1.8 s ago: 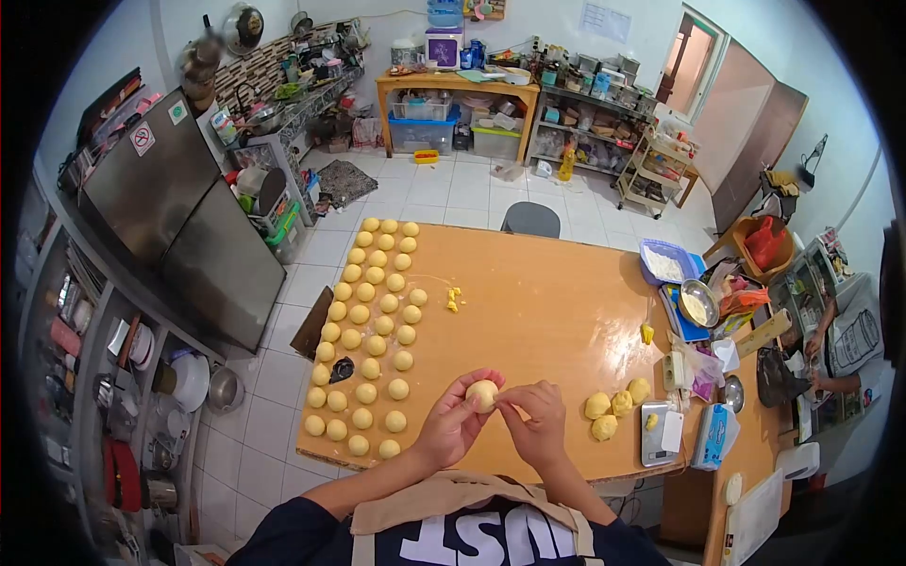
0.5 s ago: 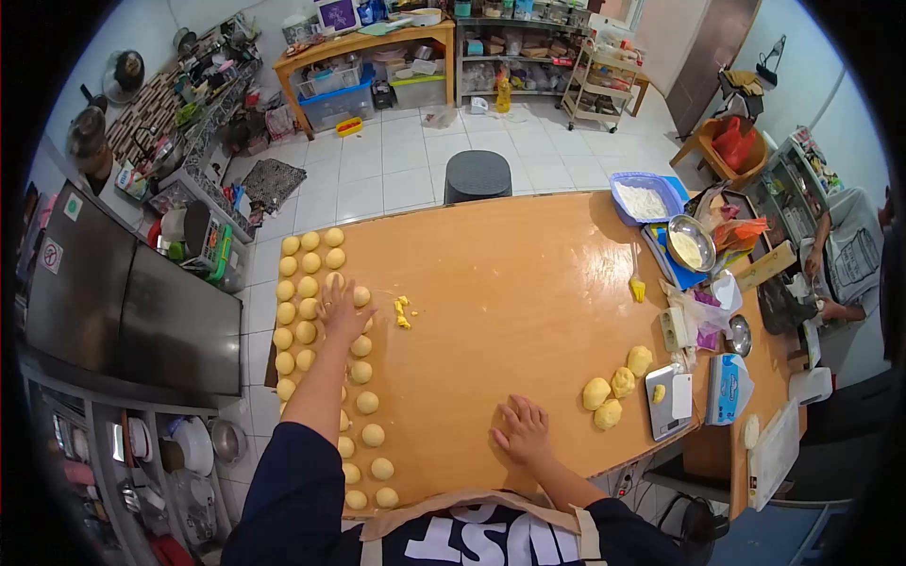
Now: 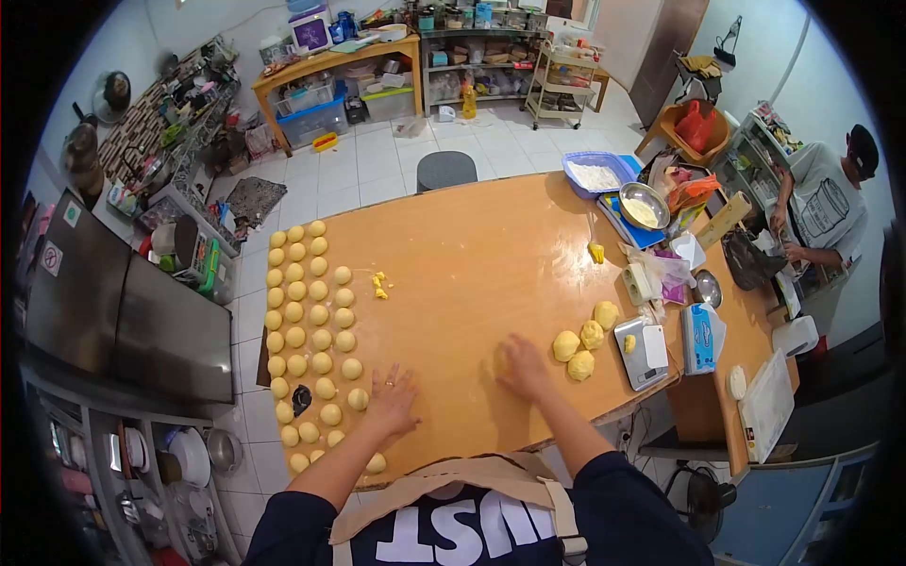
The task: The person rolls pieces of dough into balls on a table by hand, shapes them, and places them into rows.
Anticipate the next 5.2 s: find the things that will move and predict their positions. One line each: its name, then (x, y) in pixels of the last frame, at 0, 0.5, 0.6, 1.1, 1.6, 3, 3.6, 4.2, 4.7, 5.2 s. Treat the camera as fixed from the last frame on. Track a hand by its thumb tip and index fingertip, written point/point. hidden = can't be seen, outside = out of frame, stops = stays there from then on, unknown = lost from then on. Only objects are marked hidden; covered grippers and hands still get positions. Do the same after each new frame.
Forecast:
yellow dough piece: (566, 345) (572, 327) (576, 299) (480, 368) (480, 368) (485, 348) (490, 364) (495, 378) (504, 376) (489, 378)
right hand: (499, 377)/(503, 345) (568, 332)/(563, 313) (580, 308)/(576, 286) (525, 420)/(525, 397) (496, 250)/(490, 233) (466, 340)/(486, 301) (450, 403)/(445, 372) (487, 402)/(483, 378) (496, 391)/(497, 375) (486, 381)/(499, 344)

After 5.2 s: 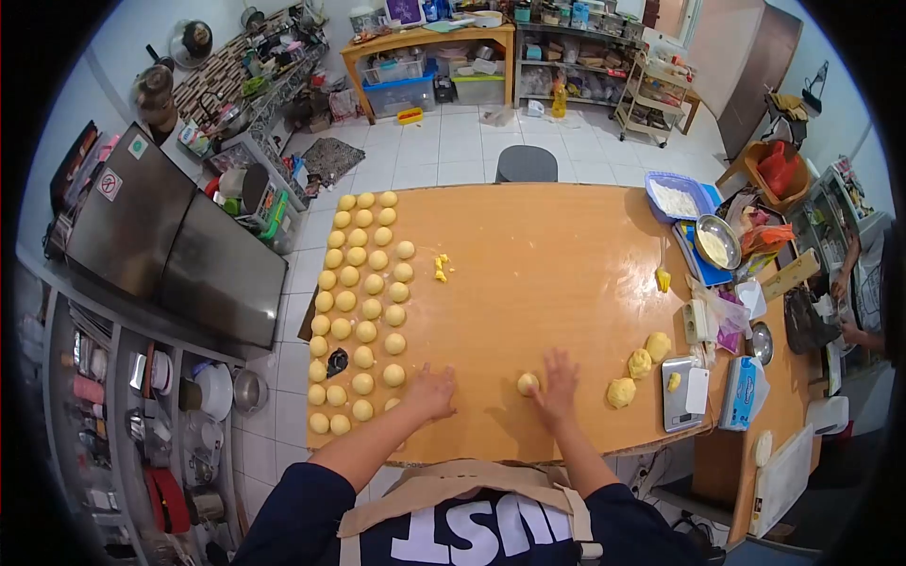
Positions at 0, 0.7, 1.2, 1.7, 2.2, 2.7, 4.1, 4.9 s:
yellow dough piece: (528, 383) (528, 383) (528, 383) (526, 388) (524, 392) (521, 397) (516, 402) (523, 384)
left hand: (452, 413)/(448, 382) (469, 303)/(445, 269) unknown
right hand: (525, 386)/(547, 353) (539, 374)/(566, 345) (541, 372)/(565, 344) (527, 339)/(538, 311) (502, 413)/(497, 394) (492, 421)/(494, 395) (504, 424)/(506, 401) (543, 363)/(559, 339)

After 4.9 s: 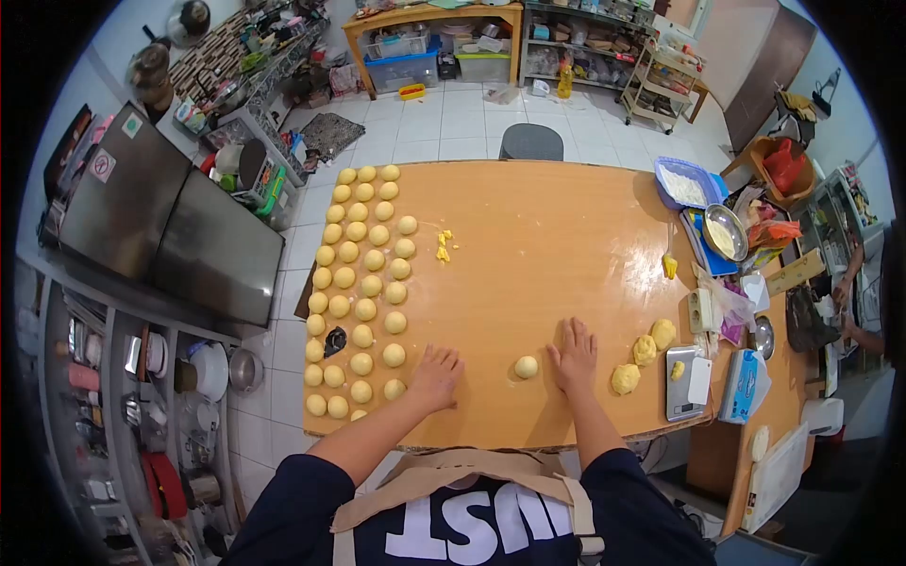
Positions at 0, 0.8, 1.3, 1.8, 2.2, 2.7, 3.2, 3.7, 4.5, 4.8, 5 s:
yellow dough piece: (527, 366) (527, 366) (527, 366) hidden hidden hidden (515, 381) hidden hidden hidden (533, 387)
left hand: (454, 406)/(458, 357) (542, 325)/(526, 282) (488, 383)/(477, 340) (463, 442)/(458, 389) (459, 433)/(459, 385) (450, 428)/(464, 384) (451, 423)/(465, 379) stops
right hand: (549, 346)/(565, 322) (552, 336)/(573, 315) (563, 310)/(583, 285) (505, 367)/(503, 353) (494, 355)/(501, 337) (498, 378)/(502, 362) (489, 397)/(491, 381) (506, 394)/(510, 383) (501, 390)/(508, 383) (500, 372)/(512, 363) (520, 389)/(531, 380)

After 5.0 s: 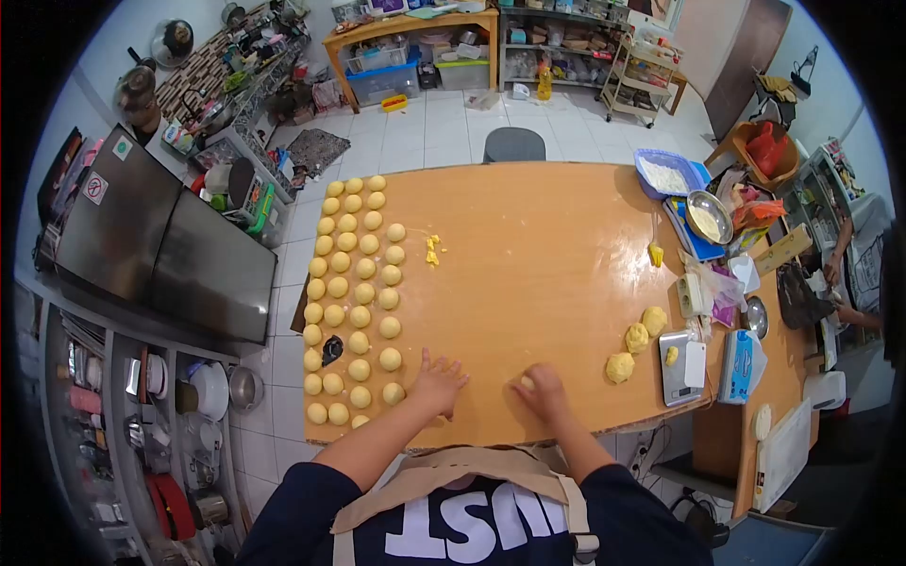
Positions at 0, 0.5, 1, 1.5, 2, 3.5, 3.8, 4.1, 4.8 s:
yellow dough piece: (528, 381) (531, 373) (519, 374) (515, 386) (510, 405) (513, 425) (519, 424) (511, 451) (494, 469)
left hand: (447, 420)/(466, 375) (446, 421)/(466, 376) (445, 422)/(467, 376) (445, 414)/(465, 375) (468, 355)/(520, 380) (492, 383)/(544, 383) (480, 390)/(540, 381) (489, 402)/(531, 372) (492, 428)/(540, 400)
right hand: (515, 384)/(526, 374) (515, 379)/(531, 359) (499, 382)/(514, 358) (498, 400)/(513, 373) (507, 417)/(525, 391) (534, 425)/(519, 417) (540, 428)/(536, 411) (531, 449)/(531, 441) (519, 463)/(517, 458)

